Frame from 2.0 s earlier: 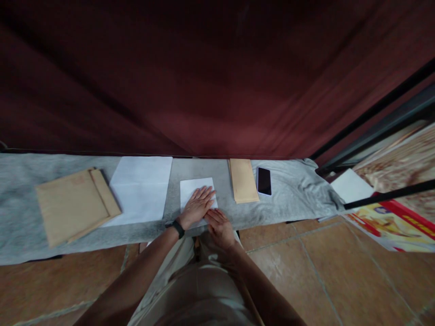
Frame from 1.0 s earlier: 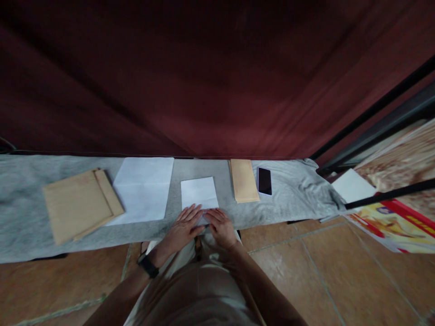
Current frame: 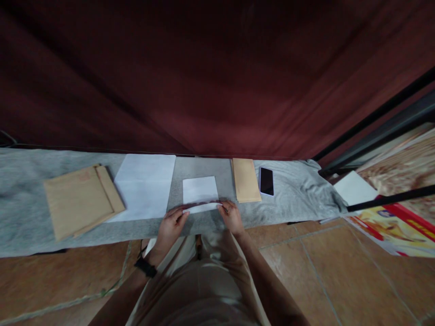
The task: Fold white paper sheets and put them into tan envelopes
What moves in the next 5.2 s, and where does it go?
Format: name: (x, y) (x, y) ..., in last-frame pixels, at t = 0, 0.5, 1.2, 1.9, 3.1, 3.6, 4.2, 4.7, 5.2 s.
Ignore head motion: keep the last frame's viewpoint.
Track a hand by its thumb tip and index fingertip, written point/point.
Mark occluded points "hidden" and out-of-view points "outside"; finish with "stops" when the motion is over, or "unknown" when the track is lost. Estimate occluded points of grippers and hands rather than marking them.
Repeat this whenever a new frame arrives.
left hand: (188, 213)/(188, 214) (187, 200)/(186, 204) (186, 193)/(183, 196) (187, 187)/(183, 189) (202, 195)/(202, 185) (199, 198)/(202, 187) (194, 192)/(190, 180) (207, 193)/(206, 183) (200, 191)/(198, 181)
right hand: (218, 206)/(216, 206) (217, 197)/(218, 199) (216, 188)/(219, 191) (217, 191)/(218, 184) (208, 198)/(205, 192) (200, 192)/(199, 184) (203, 191)/(206, 181) (210, 192)/(211, 182) (209, 191)/(212, 181)

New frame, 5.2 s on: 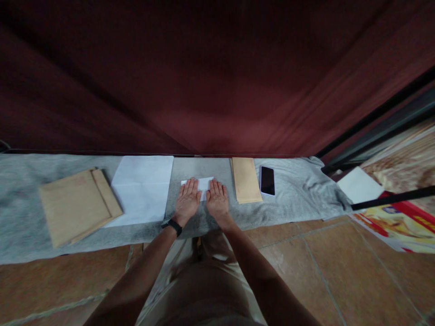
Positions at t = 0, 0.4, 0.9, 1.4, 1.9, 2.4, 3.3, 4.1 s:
left hand: (199, 193)/(196, 182) (195, 197)/(192, 184) (194, 197)/(192, 184) (195, 197)/(190, 185) (198, 201)/(194, 189) (201, 210)/(195, 195) (204, 210)/(204, 197) (204, 193)/(204, 183)

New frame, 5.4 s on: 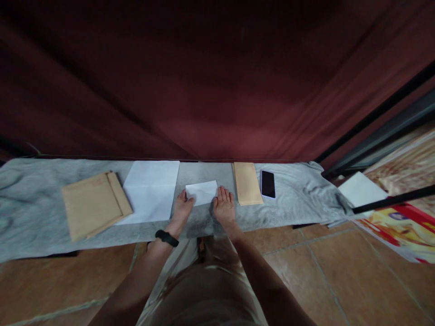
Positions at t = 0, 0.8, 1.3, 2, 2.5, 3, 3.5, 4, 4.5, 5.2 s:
small folded white paper sheet: (202, 193) (211, 186) (206, 197) stops
right hand: (217, 199)/(219, 189) (213, 196)/(210, 195) (226, 201)/(225, 193) (208, 204)/(208, 193) (211, 204)/(211, 192) (219, 204)/(220, 193) (222, 205)/(224, 195) (223, 201)/(225, 197) (224, 201)/(222, 202) (223, 201)/(223, 202)

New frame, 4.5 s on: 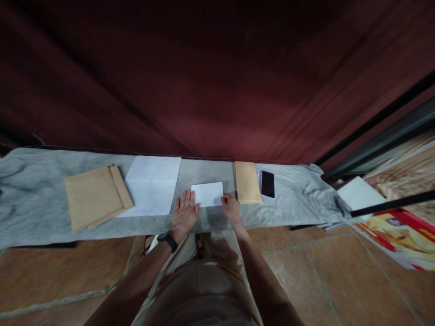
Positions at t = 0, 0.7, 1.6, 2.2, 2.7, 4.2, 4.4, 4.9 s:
left hand: (197, 205)/(193, 192) (213, 208)/(211, 195) (215, 200)/(218, 189) (207, 205)/(209, 194) (201, 209)/(200, 195) (208, 196)/(214, 186) (201, 186)/(203, 184) (193, 201)/(188, 191)

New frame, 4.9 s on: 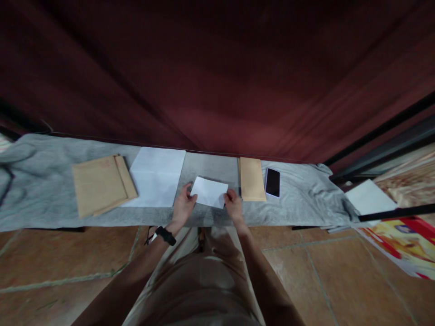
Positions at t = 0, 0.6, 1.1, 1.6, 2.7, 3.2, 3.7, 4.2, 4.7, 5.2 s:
left hand: (196, 195)/(191, 185) (196, 197)/(194, 187) (214, 198)/(212, 186) (210, 198)/(209, 186) (206, 203)/(202, 189) (205, 203)/(202, 189) (208, 202)/(208, 189) (213, 200)/(216, 189) (206, 201)/(204, 187) (199, 204)/(197, 190)
right hand: (225, 195)/(223, 192) (208, 200)/(210, 189) (210, 202)/(210, 188) (218, 199)/(220, 188) (226, 200)/(226, 189) (210, 209)/(208, 198) (215, 210)/(216, 198) (216, 210)/(215, 199) (217, 211)/(220, 197) (218, 213)/(222, 199)

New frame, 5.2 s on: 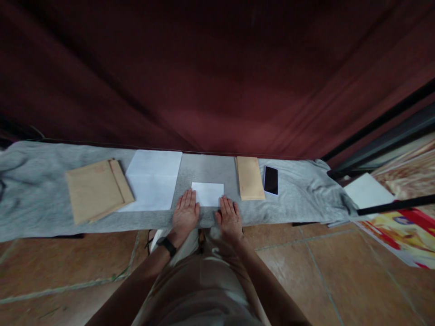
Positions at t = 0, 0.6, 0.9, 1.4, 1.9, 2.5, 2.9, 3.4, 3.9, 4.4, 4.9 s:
left hand: (197, 205)/(195, 191) (196, 202)/(195, 193) (194, 203)/(191, 190) (190, 193)/(189, 188) (196, 198)/(192, 202) (199, 201)/(195, 201) (195, 204)/(191, 203) (218, 201)/(217, 191) (208, 201)/(206, 188) (203, 202)/(198, 189) (202, 203)/(196, 189)
right hand: (217, 213)/(220, 199) (219, 214)/(222, 200) (219, 214)/(222, 200) (222, 204)/(215, 200) (224, 192)/(220, 189) (205, 202)/(208, 191) (212, 203)/(217, 191) (218, 204)/(217, 192) (216, 204)/(220, 192) (219, 206)/(224, 194) (223, 204)/(224, 193)

